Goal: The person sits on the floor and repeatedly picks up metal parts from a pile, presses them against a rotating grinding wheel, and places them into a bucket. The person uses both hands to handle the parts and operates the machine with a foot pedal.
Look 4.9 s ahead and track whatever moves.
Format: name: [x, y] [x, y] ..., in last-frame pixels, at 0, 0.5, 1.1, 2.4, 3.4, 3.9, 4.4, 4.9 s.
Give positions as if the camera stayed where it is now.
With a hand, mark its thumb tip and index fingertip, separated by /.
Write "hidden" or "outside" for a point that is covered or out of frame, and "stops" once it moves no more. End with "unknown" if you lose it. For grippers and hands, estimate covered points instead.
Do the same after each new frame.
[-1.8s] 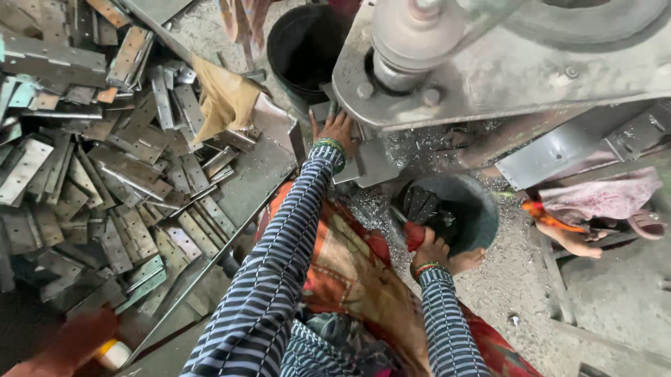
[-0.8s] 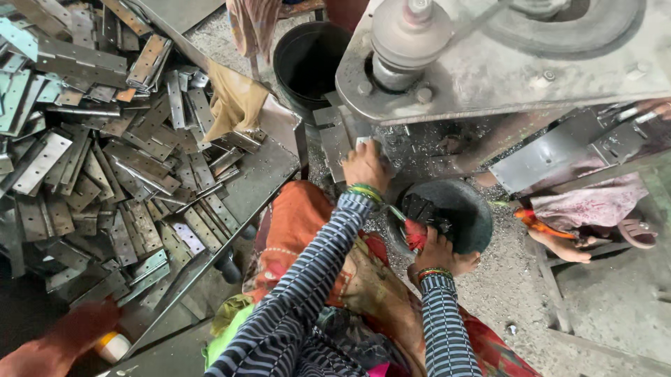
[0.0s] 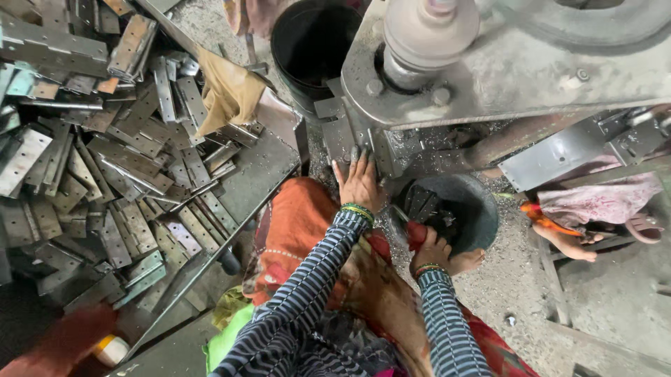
grey steel hinge: [373, 149] [367, 139] [365, 132] [335, 71] hidden hidden hidden hidden
left hand: [377, 186]/[369, 152] [375, 175]/[362, 141] [362, 154]/[362, 129] [377, 149]/[365, 114] [183, 200]/[144, 164] [202, 211]/[178, 193] [210, 211]/[188, 196] [213, 206]/[184, 195]

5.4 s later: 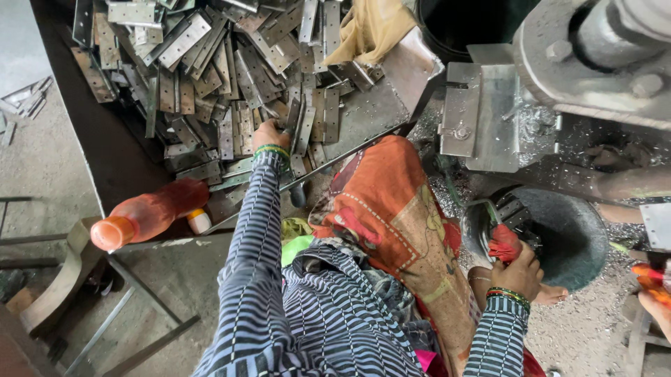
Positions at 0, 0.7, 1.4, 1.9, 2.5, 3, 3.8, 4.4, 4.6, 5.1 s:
grey steel hinge: [299, 126] [488, 150] [490, 143] [491, 139] [490, 127] [494, 116] [483, 95] [495, 182] [500, 172] [489, 149]
left hand: [292, 129]/[283, 116] [473, 158]/[468, 134] [487, 186]/[483, 142] [490, 175]/[484, 135] [480, 166]/[482, 125] [482, 133]/[491, 105] [484, 121]/[492, 85] [467, 187]/[490, 177] [483, 177]/[494, 164] [481, 191]/[486, 147]
right hand: [496, 261]/[524, 240] [490, 260]/[522, 239] [483, 266]/[512, 242] [483, 268]/[515, 240] [491, 263]/[518, 240] [498, 257]/[524, 239] [484, 257]/[511, 231] [499, 265]/[524, 241] [489, 259]/[523, 235] [492, 263]/[519, 243]

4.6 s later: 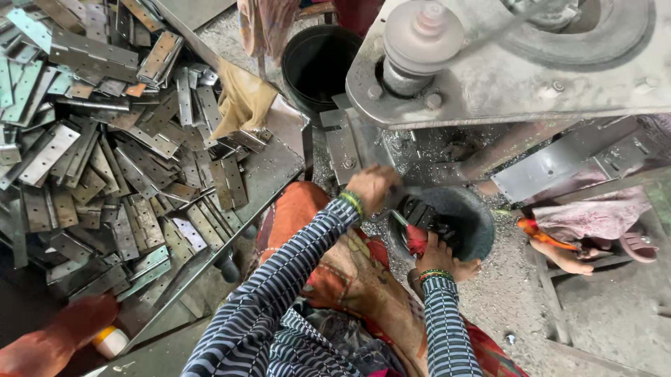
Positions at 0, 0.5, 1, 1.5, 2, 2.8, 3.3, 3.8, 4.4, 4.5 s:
grey steel hinge: [392, 184] [378, 169] [376, 162] [372, 152] [371, 152] [369, 144] [362, 132] [364, 133] [362, 131] [360, 123]
left hand: [382, 193]/[386, 179] [385, 204]/[374, 168] [387, 188]/[370, 159] [376, 185]/[364, 150] [372, 186]/[366, 156] [361, 164]/[362, 139] [357, 146]/[360, 126] [362, 161]/[365, 140] [366, 165]/[367, 150] [374, 160]/[370, 136]

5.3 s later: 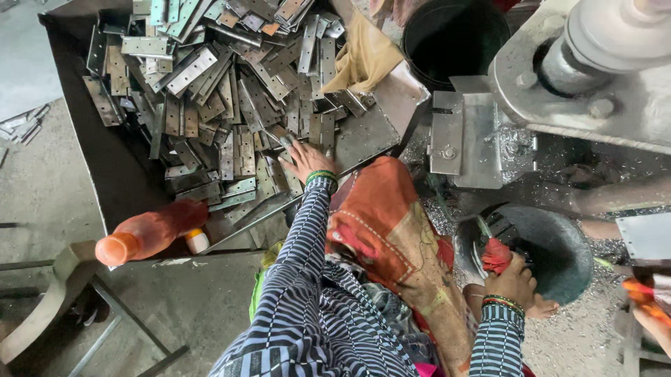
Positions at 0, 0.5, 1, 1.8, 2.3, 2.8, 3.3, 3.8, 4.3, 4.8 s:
brownish steel hinge: [322, 132] [368, 156] [490, 164] [476, 159] [476, 147] [480, 138] [477, 131] [472, 121] [484, 197] [475, 163]
left hand: [325, 149]/[297, 130] [359, 159]/[356, 148] [465, 206]/[482, 188] [470, 198]/[468, 156] [464, 183]/[467, 146] [463, 160]/[474, 134] [462, 141]/[475, 118] [469, 138]/[474, 106] [455, 200]/[472, 198] [475, 206]/[484, 182]

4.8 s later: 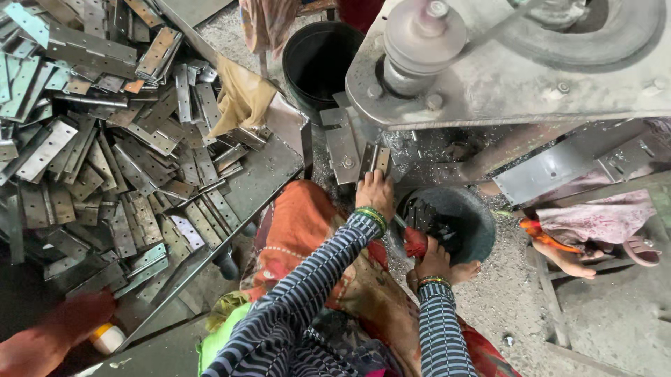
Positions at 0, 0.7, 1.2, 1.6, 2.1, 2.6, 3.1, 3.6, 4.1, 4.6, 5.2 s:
brownish steel hinge: [374, 164] [375, 161] [379, 163] [373, 154] [372, 151] [369, 151] [368, 141] [362, 133] [359, 127] hidden hidden
left hand: [389, 201]/[389, 178] [385, 196]/[373, 163] [374, 194]/[373, 165] [376, 187]/[367, 158] [362, 181]/[369, 153] [368, 176]/[366, 153] [363, 165]/[365, 142] [359, 143]/[363, 123] [368, 159]/[372, 131] [327, 194]/[325, 168] [210, 221]/[185, 216]
right hand: [418, 259]/[429, 232] [412, 266]/[427, 241] [407, 259]/[428, 230] [417, 255]/[433, 234] [412, 253]/[429, 233] [402, 261]/[425, 235] [402, 262]/[424, 231] [407, 269]/[429, 234] [416, 258]/[430, 233] stops

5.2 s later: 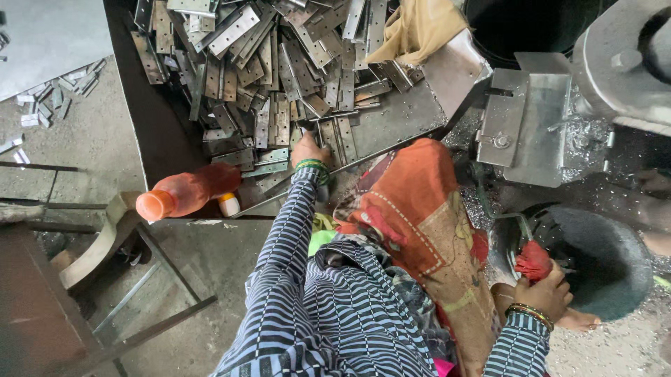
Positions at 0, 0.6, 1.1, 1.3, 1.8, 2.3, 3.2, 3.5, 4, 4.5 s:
machine lever with red cloth grip: [533, 261] [527, 261] [525, 260] [524, 261] [519, 259] [522, 261] [526, 261] [522, 261] [534, 259] [531, 260]
grey steel hinge: [310, 136] [371, 124] [522, 154] [524, 160] [527, 152] [530, 152] [532, 138] [531, 138] [530, 138] [532, 130]
left hand: [329, 145]/[311, 132] [364, 130]/[361, 119] [520, 166]/[511, 139] [517, 192]/[518, 149] [520, 186]/[518, 146] [499, 192]/[518, 155] [510, 170]/[526, 139] [500, 174]/[518, 147] [503, 170]/[521, 145] [503, 162]/[526, 136]
right hand: [522, 275]/[553, 262] [518, 274]/[551, 255] [519, 273]/[550, 258] [514, 274]/[547, 261] [506, 276]/[536, 263] [517, 282]/[549, 261] [520, 280]/[550, 262] [524, 278]/[554, 257] [527, 278]/[561, 263] [523, 274]/[555, 261]

